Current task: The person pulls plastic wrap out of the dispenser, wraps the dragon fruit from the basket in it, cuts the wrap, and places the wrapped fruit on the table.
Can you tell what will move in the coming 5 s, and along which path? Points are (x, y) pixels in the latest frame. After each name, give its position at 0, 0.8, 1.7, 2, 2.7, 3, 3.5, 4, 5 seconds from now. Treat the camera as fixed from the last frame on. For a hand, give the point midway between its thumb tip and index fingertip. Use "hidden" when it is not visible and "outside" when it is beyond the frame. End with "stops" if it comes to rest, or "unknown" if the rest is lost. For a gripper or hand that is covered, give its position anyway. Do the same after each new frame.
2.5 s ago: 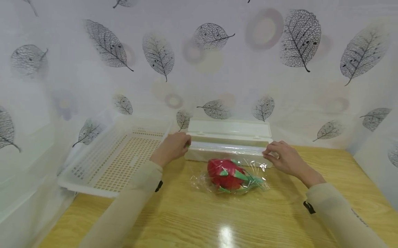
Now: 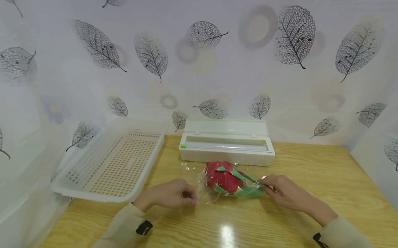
red and green dragon fruit: (226, 180) (227, 190) (230, 194) (230, 192) (227, 182) (227, 183) (227, 188) (226, 188) (227, 185)
sheet of clear plastic wrap: (223, 181) (224, 191) (229, 193) (230, 191) (227, 184) (222, 186) stops
left hand: (194, 205) (190, 178) (225, 202) (224, 192) (213, 180) (189, 191) (191, 184) (200, 174) (209, 178)
right hand: (259, 187) (261, 197) (254, 207) (253, 203) (247, 185) (246, 185) (236, 190) (223, 189) (221, 186)

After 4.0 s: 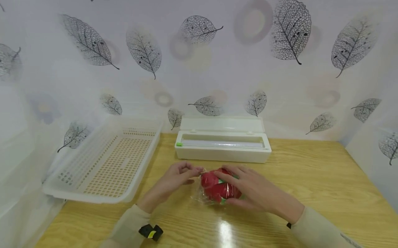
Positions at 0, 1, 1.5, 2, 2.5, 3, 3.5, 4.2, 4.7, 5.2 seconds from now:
sheet of clear plastic wrap: (217, 187) (218, 185) (221, 184) (222, 184) (223, 184) (225, 183) (233, 183) (234, 189) stops
left hand: (197, 173) (205, 176) (207, 178) (208, 177) (210, 182) (207, 179) (228, 189) (221, 200) stops
right hand: (219, 188) (217, 184) (219, 184) (218, 184) (218, 184) (223, 184) (249, 170) (250, 176) (259, 180) (248, 171)

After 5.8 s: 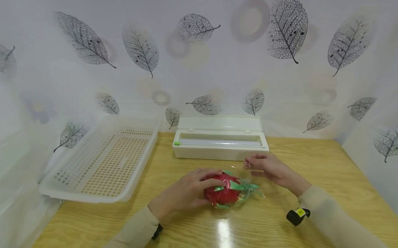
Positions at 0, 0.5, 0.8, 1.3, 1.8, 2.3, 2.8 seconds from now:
red and green dragon fruit: (225, 190) (224, 187) (224, 185) (222, 179) (223, 177) stops
sheet of clear plastic wrap: (231, 188) (229, 185) (228, 184) (226, 180) (225, 178) stops
left hand: (220, 195) (219, 190) (218, 187) (217, 179) (216, 174) (215, 171) (213, 168)
right hand: (245, 162) (242, 166) (242, 166) (244, 181) (245, 180) (243, 181) (243, 186)

